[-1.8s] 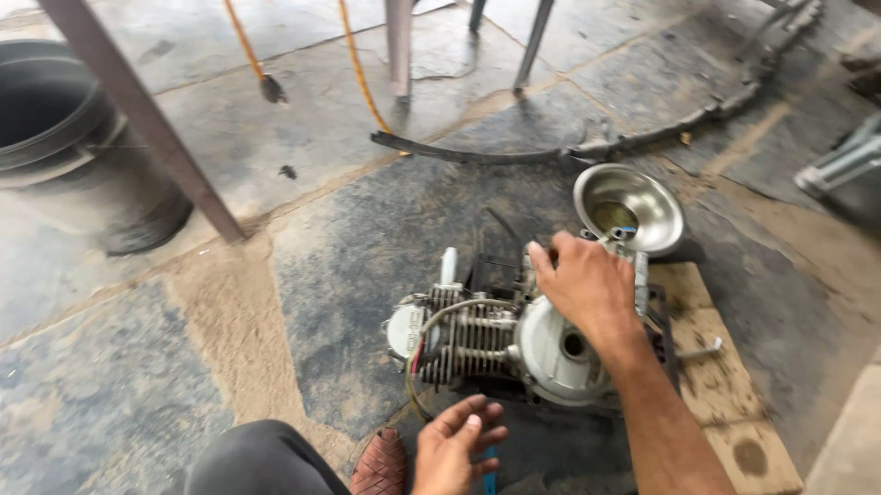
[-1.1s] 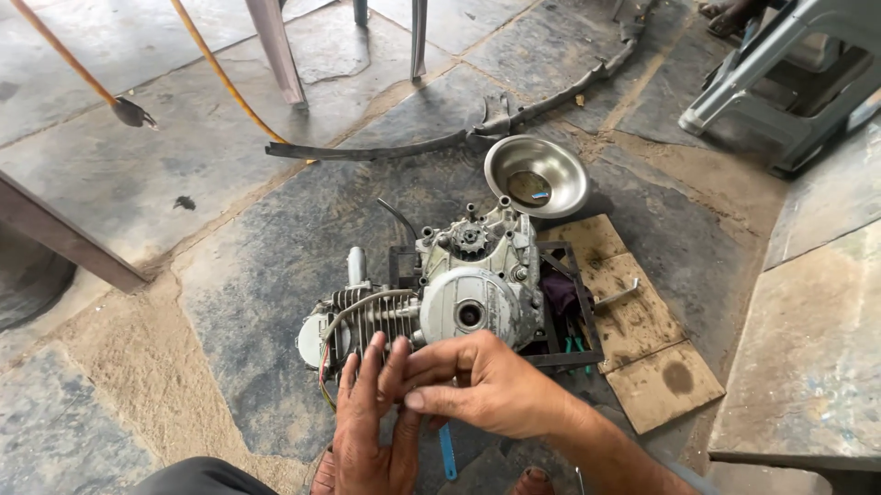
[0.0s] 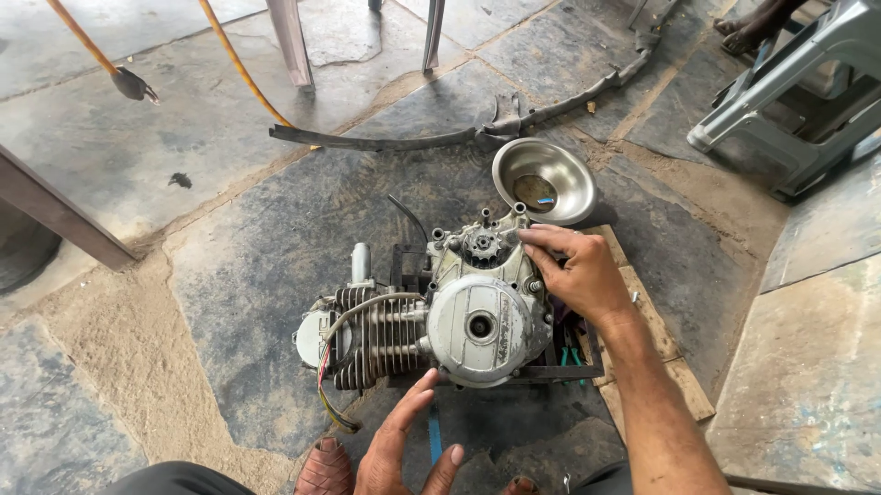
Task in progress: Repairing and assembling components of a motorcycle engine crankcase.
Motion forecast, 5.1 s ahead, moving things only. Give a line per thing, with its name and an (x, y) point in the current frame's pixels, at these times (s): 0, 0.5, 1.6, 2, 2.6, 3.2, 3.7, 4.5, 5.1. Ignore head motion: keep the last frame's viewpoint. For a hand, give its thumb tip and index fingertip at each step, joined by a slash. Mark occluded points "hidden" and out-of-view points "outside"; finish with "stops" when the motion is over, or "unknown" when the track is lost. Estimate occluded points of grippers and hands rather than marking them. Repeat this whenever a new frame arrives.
steel T-handle socket wrench: hidden hidden hidden hidden hidden hidden outside outside (779, 247)
left hand: (456, 442)/(427, 390) (457, 444)/(431, 391) (457, 448)/(436, 405) (456, 449)/(439, 407) (454, 451)/(437, 409) (452, 463)/(438, 418) (320, 410)/(331, 410) (443, 423)/(445, 399) (500, 246)/(520, 208)
right hand: (525, 252)/(520, 233) (518, 248)/(527, 238) (522, 243)/(531, 237) (521, 250)/(527, 226) (519, 250)/(521, 227) (618, 216)/(628, 206) outside (628, 479)/(623, 488) (751, 203)/(711, 257)

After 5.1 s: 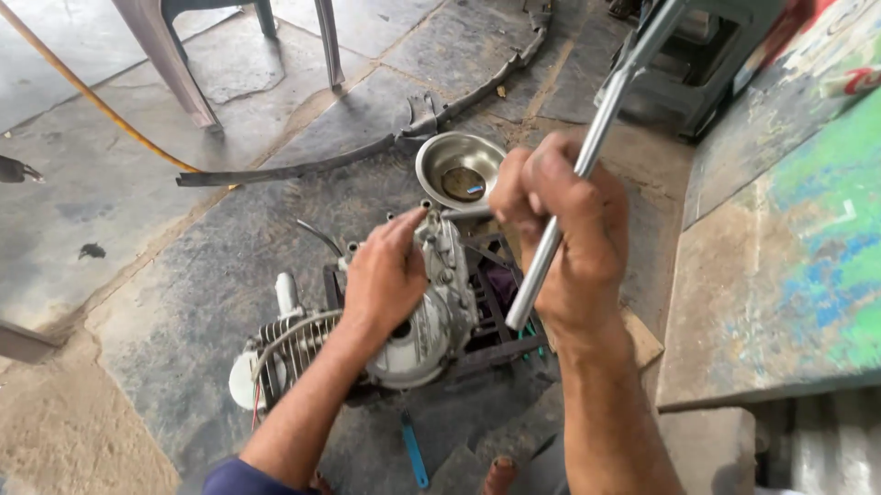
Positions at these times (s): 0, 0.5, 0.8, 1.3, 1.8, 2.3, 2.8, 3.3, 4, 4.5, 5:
steel T-handle socket wrench: (562, 209) (506, 193) (480, 170) (463, 176) (445, 179) (412, 142) (499, 344) (476, 367) (501, 386) (488, 381) (453, 410)
left hand: (409, 243)/(420, 201) (420, 242)/(429, 213) (420, 247)/(423, 214) (431, 267)/(421, 222) (432, 255)/(424, 226) (429, 242)/(414, 205) (449, 372)/(454, 333) (445, 369)/(435, 354) (439, 368)/(446, 349) (439, 372)/(444, 354) (460, 397)/(444, 362)
right hand: (566, 164)/(557, 220) (480, 144)/(485, 202) (427, 125)/(462, 129) (410, 147)/(444, 178) (448, 203)/(415, 194) (431, 153)/(430, 172) (539, 322)/(488, 365) (504, 370)/(454, 391) (512, 405)/(465, 391) (483, 395)/(457, 373) (454, 399)/(457, 378)

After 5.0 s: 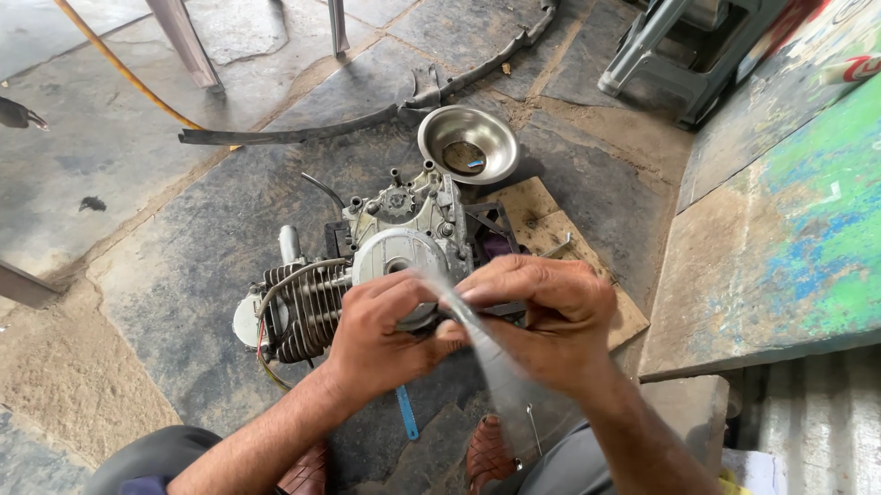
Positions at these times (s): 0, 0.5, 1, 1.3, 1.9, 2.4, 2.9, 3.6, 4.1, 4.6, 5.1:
steel T-handle socket wrench: (465, 316) (475, 315) (469, 317) (471, 314) (470, 313) (483, 300) (488, 289) (538, 266) (493, 307) (438, 337) (475, 328)
left hand: (466, 335)/(452, 302) (464, 336)/(459, 293) (452, 327)/(449, 293) (462, 332)/(469, 301) (455, 319)/(451, 299) (455, 320)/(447, 312) (468, 329)/(456, 301) (465, 345)/(471, 317) (448, 329)/(448, 312) (425, 337)/(426, 325) (403, 342)/(406, 318)
right hand: (464, 318)/(469, 296) (459, 327)/(471, 302) (446, 324)/(465, 295) (454, 325)/(455, 297) (438, 329)/(447, 283) (448, 350)/(438, 283) (481, 296)/(502, 285) (488, 301)/(490, 263) (492, 264)/(515, 237) (351, 327)/(375, 306) (402, 336)/(395, 329)

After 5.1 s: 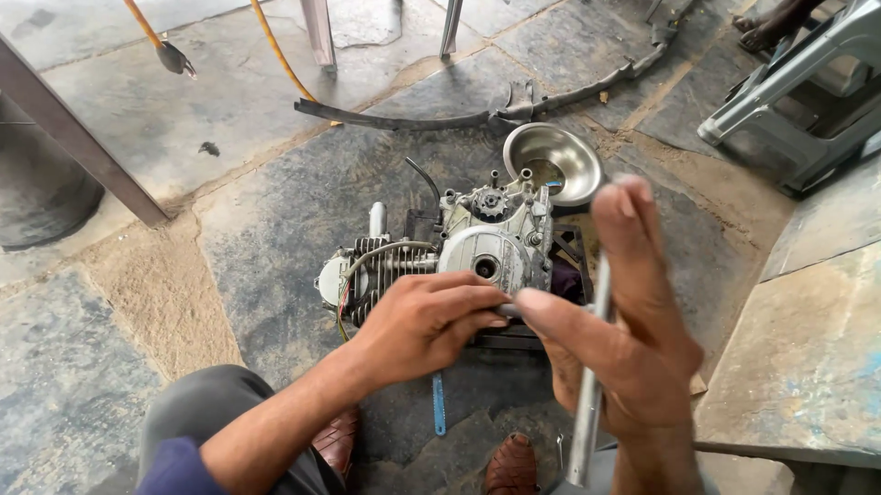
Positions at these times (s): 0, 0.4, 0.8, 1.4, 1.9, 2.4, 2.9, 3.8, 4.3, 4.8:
steel T-handle socket wrench: (585, 319) (511, 297) (489, 345) (469, 293) (441, 280) (464, 272) (454, 288) (478, 297) (676, 215) (664, 234)
left hand: (495, 321)/(502, 300) (467, 319)/(472, 294) (454, 332)/(454, 305) (442, 321)/(446, 289) (442, 314)/(448, 297) (441, 301)/(443, 283) (444, 311)/(458, 279) (433, 331)/(441, 280) (434, 278)/(435, 246) (499, 287)/(501, 267)
right hand: (525, 309)/(529, 300) (498, 313)/(483, 269) (471, 351)/(441, 325) (447, 323)/(436, 283) (431, 308)/(425, 277) (445, 299)/(441, 267) (441, 301)/(445, 273) (452, 322)/(468, 287) (758, 218)/(740, 216) (697, 252)/(687, 225)

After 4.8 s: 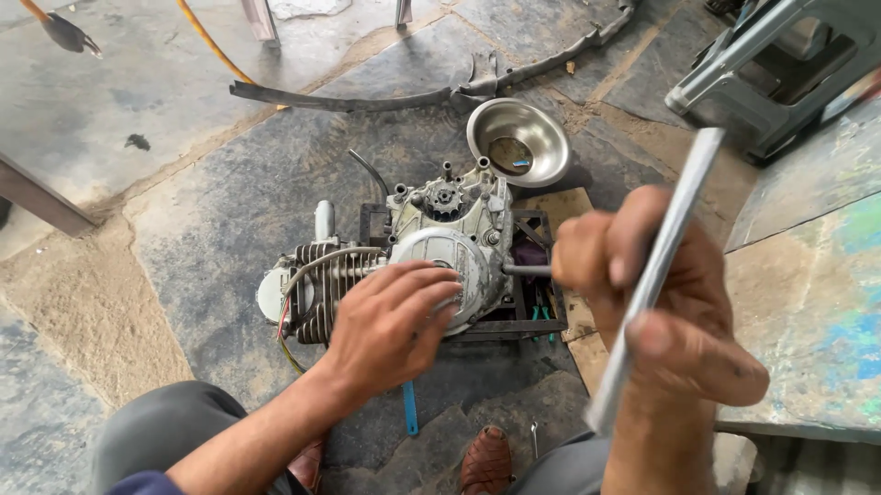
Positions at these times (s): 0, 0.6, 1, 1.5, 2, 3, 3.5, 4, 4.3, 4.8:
steel T-handle socket wrench: (619, 275) (598, 283) (571, 283) (569, 280) (570, 269) (575, 270) (578, 276) (571, 267) (554, 273) (564, 261)
left hand: (453, 308)/(453, 286) (512, 296)/(518, 272) (516, 297)/(518, 277) (522, 300)/(524, 278) (520, 300)/(518, 281) (518, 300)/(523, 283) (519, 302)/(527, 277) stops
right hand: (657, 302)/(646, 262) (569, 251)/(596, 284) (615, 268)/(591, 266) (601, 250)/(588, 263) (601, 260)/(591, 268) (628, 251)/(621, 265) (637, 231)/(632, 255) (596, 212)/(616, 250) (620, 236)/(621, 254) (594, 246)/(592, 243)

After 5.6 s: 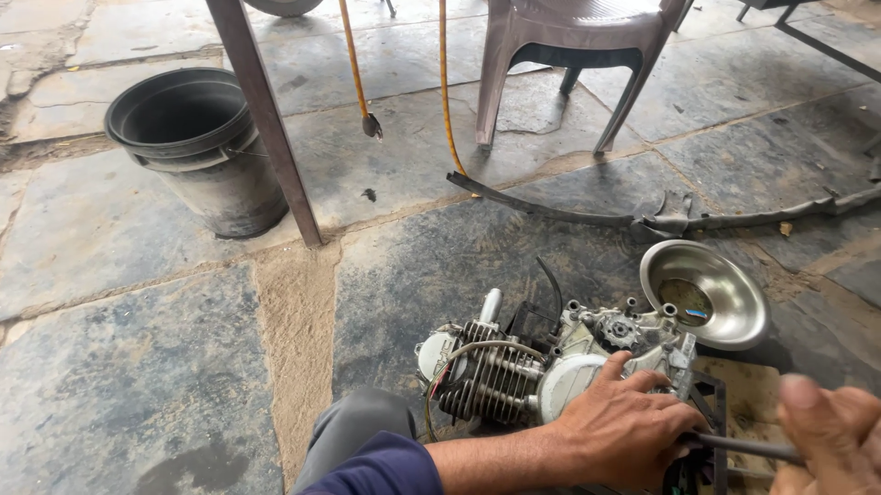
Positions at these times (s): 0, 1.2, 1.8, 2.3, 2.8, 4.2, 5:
steel T-handle socket wrench: (771, 450) (803, 465) (808, 459) (824, 483) (788, 458) (684, 364) (647, 304)
left hand: (680, 456)/(693, 431) (678, 443)/(684, 423) (682, 446)/(680, 427) (677, 443)/(680, 432) (680, 447)/(683, 397) (571, 333)/(575, 304) (565, 321)/(565, 306)
right hand: (850, 422)/(839, 445) (811, 418)/(846, 491) (872, 430)/(863, 390) outside/(832, 453) (846, 434)/outside (768, 376)/(709, 331) (760, 296)/(690, 297)

